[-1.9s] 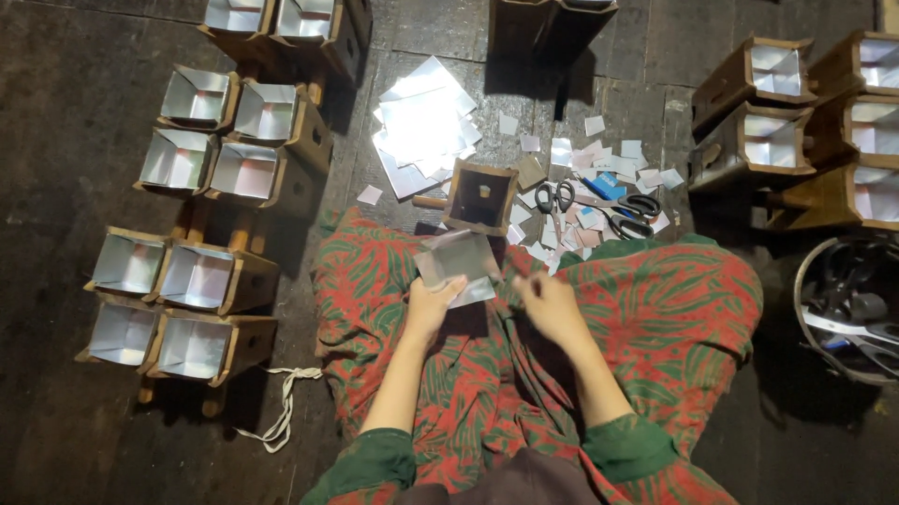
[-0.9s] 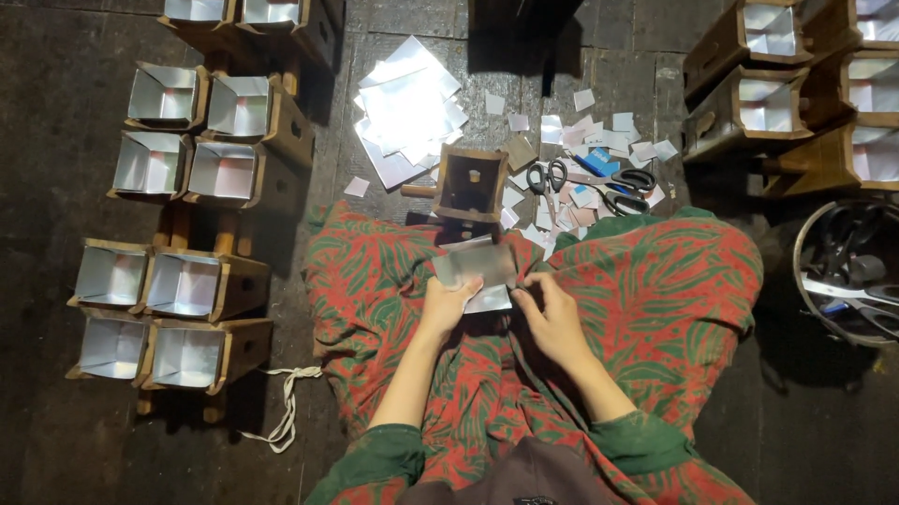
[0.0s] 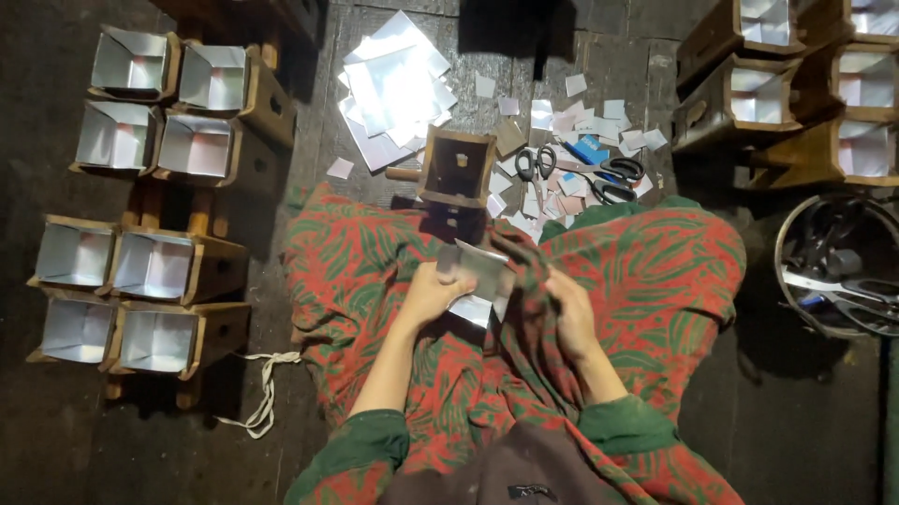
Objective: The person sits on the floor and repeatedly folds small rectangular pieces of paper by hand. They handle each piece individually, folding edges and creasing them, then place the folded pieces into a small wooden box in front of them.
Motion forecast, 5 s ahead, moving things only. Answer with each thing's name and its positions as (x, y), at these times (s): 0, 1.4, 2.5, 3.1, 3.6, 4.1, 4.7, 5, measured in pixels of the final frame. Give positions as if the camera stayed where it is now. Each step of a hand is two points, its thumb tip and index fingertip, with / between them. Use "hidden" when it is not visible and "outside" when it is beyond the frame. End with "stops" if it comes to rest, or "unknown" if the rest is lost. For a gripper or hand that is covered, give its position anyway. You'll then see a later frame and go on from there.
folded silver paper liner: (476, 281) (459, 276) (468, 279) (468, 285) (468, 282) (453, 277) (423, 265) (451, 288)
left hand: (476, 287)/(466, 283) (485, 276)/(470, 267) (477, 278)/(464, 271) (455, 286)/(441, 278) (451, 271)/(429, 245) (470, 280)/(462, 273) (426, 267)/(422, 258) (463, 287)/(455, 277)
right hand: (549, 281)/(540, 272) (510, 296)/(509, 313) (505, 297)/(510, 311) (548, 296)/(536, 313) (514, 298)/(518, 316) (502, 304)/(495, 301) (512, 298)/(508, 321) (499, 308)/(516, 325)

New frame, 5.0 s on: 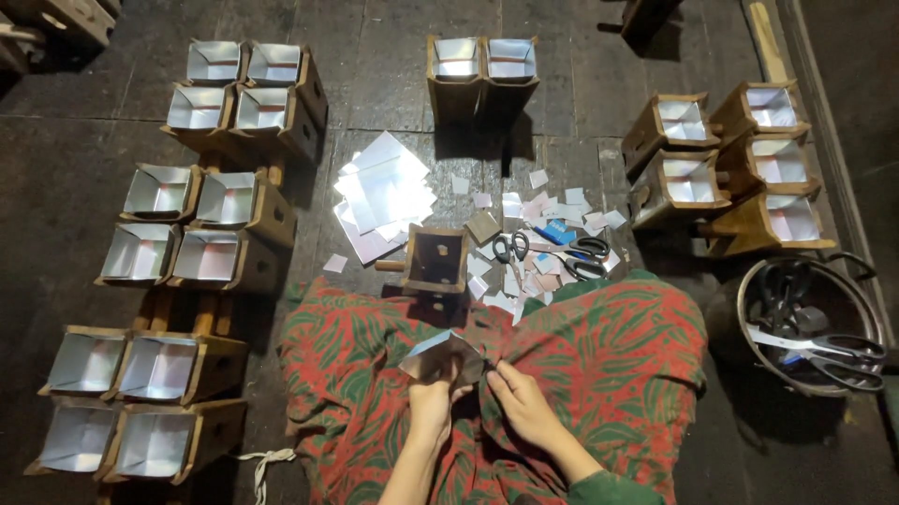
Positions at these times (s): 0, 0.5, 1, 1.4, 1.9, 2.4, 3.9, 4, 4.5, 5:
folded silver paper liner: (444, 358) (473, 353) (451, 353) (447, 363) (427, 330) (451, 358) (454, 341) (451, 341) (456, 355) (391, 336)
left hand: (455, 356)/(447, 347) (479, 348)/(473, 343) (456, 357)/(454, 358) (453, 364)/(451, 359) (422, 319)/(414, 335) (438, 353)/(435, 341) (460, 350)/(447, 346) (457, 353)/(437, 347) (445, 361)/(434, 355) (365, 336)/(368, 319)
right hand: (490, 374)/(508, 390) (511, 387)/(519, 407) (509, 361)/(508, 370) (485, 374)/(502, 391) (522, 359)/(524, 378) (495, 358)/(498, 374) (489, 360)/(497, 377) (491, 363)/(495, 380) (517, 365)/(512, 382) (519, 410)/(520, 410)

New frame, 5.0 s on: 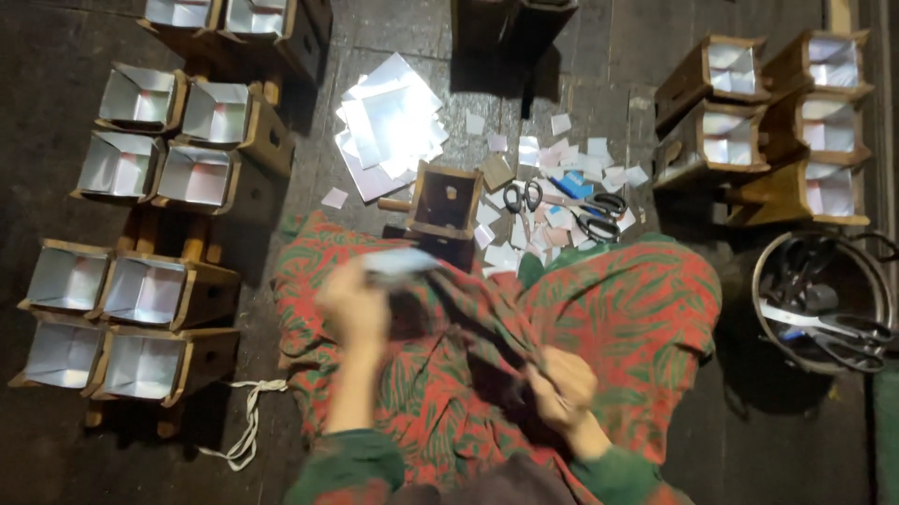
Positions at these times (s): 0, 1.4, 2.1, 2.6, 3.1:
folded silver paper liner: (399, 281) (424, 203) (502, 228) (504, 239) (497, 240)
small wooden box with peg: (445, 202) (483, 187) (501, 239) stops
left hand: (371, 278)/(376, 261) (448, 220)/(381, 207) (455, 206)/(462, 192) (463, 236)/(459, 231) (468, 238)/(460, 235)
right hand: (531, 367)/(530, 366) (512, 167)/(518, 159) (551, 214)/(542, 226) (547, 220)/(543, 221) (525, 226)/(529, 222)

